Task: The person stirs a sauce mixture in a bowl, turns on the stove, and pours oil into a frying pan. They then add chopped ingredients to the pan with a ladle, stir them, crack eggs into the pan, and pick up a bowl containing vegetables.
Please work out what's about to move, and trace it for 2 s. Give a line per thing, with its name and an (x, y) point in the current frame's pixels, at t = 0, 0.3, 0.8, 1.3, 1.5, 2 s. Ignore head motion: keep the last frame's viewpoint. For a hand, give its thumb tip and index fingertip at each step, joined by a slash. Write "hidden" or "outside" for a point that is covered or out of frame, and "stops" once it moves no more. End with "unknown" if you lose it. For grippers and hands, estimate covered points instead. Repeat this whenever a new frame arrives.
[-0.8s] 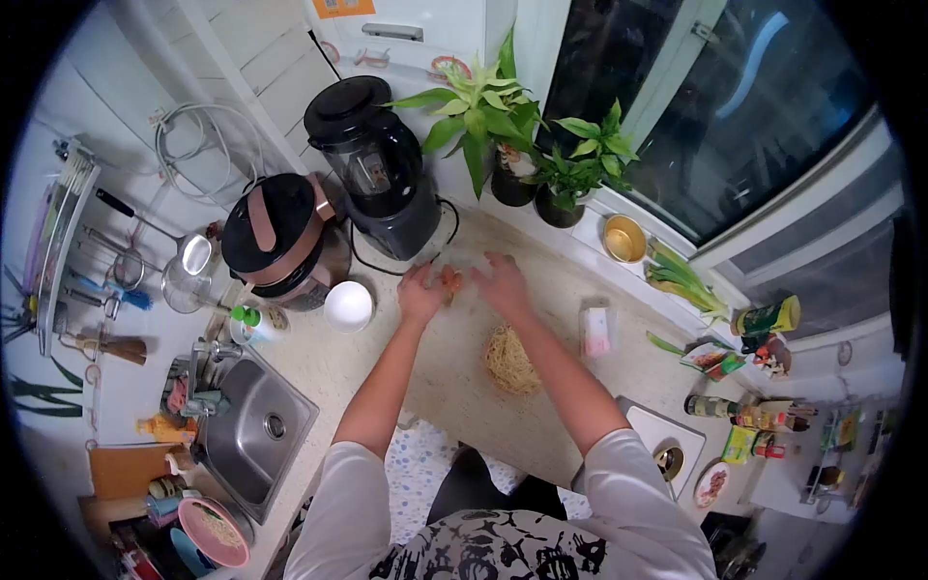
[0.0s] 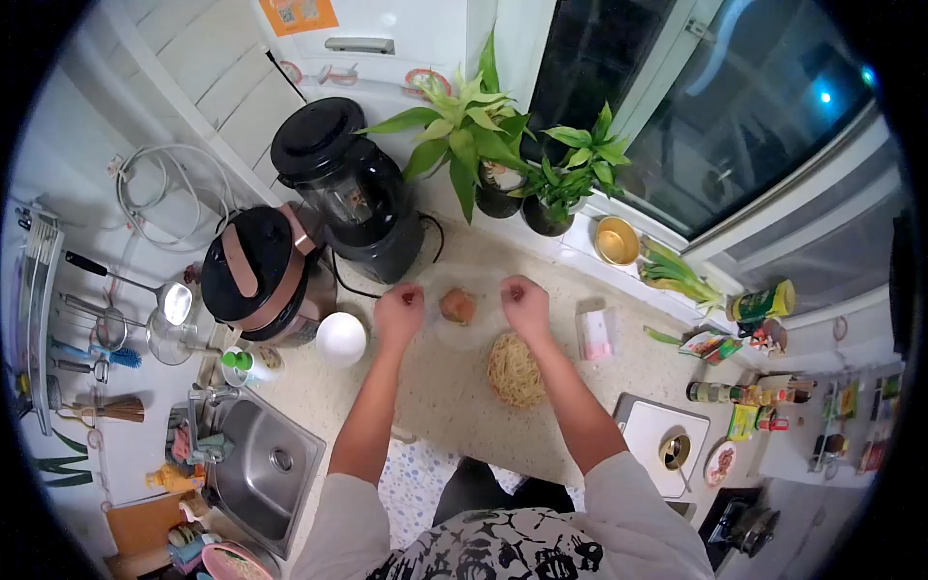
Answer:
left hand: (420, 289)/(415, 290) (415, 299)/(411, 297) (412, 315)/(407, 306) (387, 511)/(385, 497) (355, 565)/(350, 553) outside
right hand: (506, 292)/(504, 285) (507, 299)/(506, 292) (519, 311)/(523, 293) (438, 488)/(435, 474) (409, 528)/(402, 518) (338, 566)/(335, 558)

